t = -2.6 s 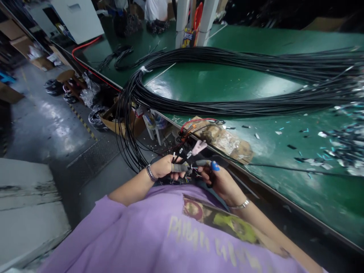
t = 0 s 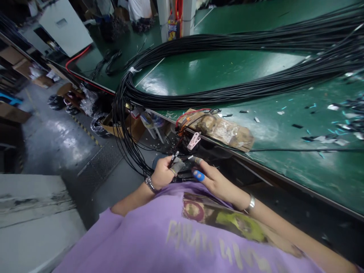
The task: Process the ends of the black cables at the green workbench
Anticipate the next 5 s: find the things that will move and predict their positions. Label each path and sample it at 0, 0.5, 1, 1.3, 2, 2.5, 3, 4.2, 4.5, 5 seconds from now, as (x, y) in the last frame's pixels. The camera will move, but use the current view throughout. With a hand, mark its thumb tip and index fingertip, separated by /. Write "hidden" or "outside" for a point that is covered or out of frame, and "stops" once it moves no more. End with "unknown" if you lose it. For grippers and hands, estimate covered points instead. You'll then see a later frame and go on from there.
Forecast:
bunch of black cable ends: (173, 160) (176, 167) (179, 166) (174, 162) (171, 158) (176, 164) (172, 160) (169, 161) (175, 167) (174, 166)
left hand: (186, 162)/(179, 169) (180, 167)/(180, 168) (191, 173)/(182, 171) (189, 166)/(179, 173) (184, 167)/(174, 170) (194, 174)/(182, 180) (185, 167)/(180, 173) (183, 166)/(176, 171) (189, 176)/(180, 177) (191, 176)/(181, 179)
right hand: (192, 170)/(189, 170) (190, 168)/(185, 170) (190, 165)/(194, 167) (190, 165)/(194, 167) (191, 163)/(190, 164) (189, 166)/(194, 170) (191, 168)/(189, 163) (194, 170)/(189, 168) (198, 178)/(192, 179) (187, 176)/(194, 181)

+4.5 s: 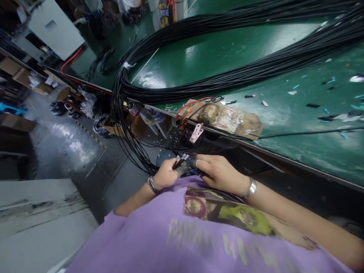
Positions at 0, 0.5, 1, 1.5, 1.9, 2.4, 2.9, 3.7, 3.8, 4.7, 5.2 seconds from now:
bunch of black cable ends: (179, 162) (177, 161) (176, 159) (168, 154) (172, 157) (174, 157) (173, 156) (172, 157) (173, 157) (169, 154) (174, 157)
left hand: (193, 170)/(185, 172) (195, 170)/(186, 173) (191, 167)/(181, 172) (182, 157)/(176, 166) (187, 160)/(179, 169) (189, 161)/(180, 170) (188, 163)/(181, 167) (189, 162)/(181, 166) (190, 163)/(181, 166) (184, 158)/(179, 163) (190, 161)/(183, 167)
right hand: (203, 171)/(197, 173) (191, 171)/(199, 175) (192, 164)/(189, 159) (189, 163)/(188, 162) (185, 162)/(190, 165) (188, 159)/(190, 160) (187, 159)/(191, 161) (195, 153)/(194, 153) (197, 150)/(197, 154) (191, 169)/(194, 172) (190, 163)/(191, 153)

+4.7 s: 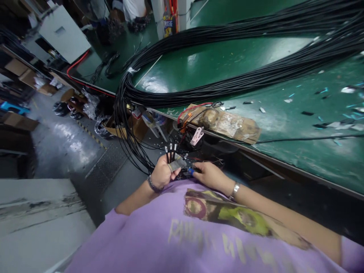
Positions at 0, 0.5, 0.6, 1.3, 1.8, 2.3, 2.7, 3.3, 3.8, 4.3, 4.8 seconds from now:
bunch of black cable ends: (171, 155) (175, 159) (176, 160) (167, 151) (173, 154) (173, 154) (175, 157) (175, 160) (185, 167) (187, 167) (178, 161)
left hand: (185, 159)/(180, 165) (190, 163)/(183, 169) (191, 164)/(184, 169) (179, 157)/(170, 163) (182, 162)/(173, 168) (182, 164)/(174, 168) (188, 163)/(182, 167) (192, 167)/(185, 172) (189, 173)/(185, 176) (191, 173)/(188, 175) (192, 165)/(186, 172)
right hand: (191, 171)/(195, 175) (190, 164)/(192, 155) (190, 164)/(192, 154) (189, 171)/(190, 165) (195, 163)/(182, 156) (196, 164)/(189, 167) (186, 162)/(189, 163) (193, 167)/(192, 167) stops

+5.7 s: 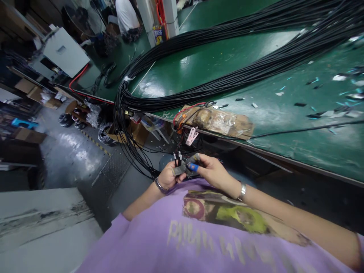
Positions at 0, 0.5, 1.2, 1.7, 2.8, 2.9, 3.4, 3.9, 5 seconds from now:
bunch of black cable ends: (178, 162) (185, 175) (187, 174) (189, 175) (168, 161) (167, 160) (173, 160) (174, 164) (174, 166)
left hand: (186, 166)/(186, 171) (193, 182)/(188, 179) (189, 177)/(184, 181) (192, 179)/(186, 183) (177, 165)/(178, 167) (176, 165)/(177, 168) (183, 163)/(181, 168) (188, 166)/(182, 169) (181, 175)/(181, 178)
right hand: (186, 167)/(191, 167) (199, 165)/(201, 165) (211, 176)/(196, 171) (200, 164)/(201, 163) (180, 170)/(173, 156) (180, 170)/(173, 157) (185, 164)/(188, 164) (187, 164)/(189, 164) (188, 174)/(185, 176)

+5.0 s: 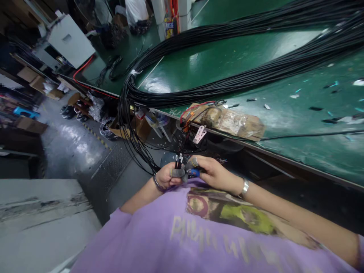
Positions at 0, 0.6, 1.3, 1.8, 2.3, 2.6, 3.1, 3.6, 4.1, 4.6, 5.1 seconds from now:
bunch of black cable ends: (179, 163) (185, 169) (173, 150) (176, 138) (181, 137) (178, 143) (188, 166) (198, 177) (199, 183) (197, 184) (193, 171)
left hand: (185, 172)/(185, 175) (193, 178)/(182, 179) (188, 161)/(182, 161) (190, 148)/(186, 149) (194, 149)/(188, 149) (193, 155)/(188, 155) (203, 179)/(194, 176) (210, 185)/(196, 185) (205, 188)/(195, 190) (210, 196)/(198, 192) (200, 176)/(192, 180)
right hand: (192, 171)/(190, 173) (193, 164)/(199, 171) (203, 136)/(201, 150) (202, 128)/(199, 142) (201, 127)/(202, 140) (206, 131)/(202, 143) unknown

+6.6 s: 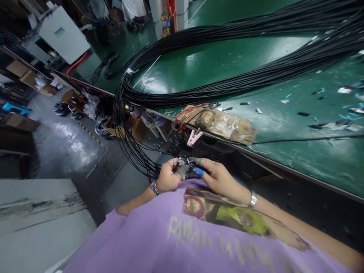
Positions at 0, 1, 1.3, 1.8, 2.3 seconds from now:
bunch of black cable ends: (177, 165) (172, 159) (173, 158) (176, 165) (174, 161)
right hand: (194, 168)/(190, 171) (189, 168)/(188, 175) (190, 170)/(187, 173) (191, 166)/(193, 159) (194, 163)/(192, 162)

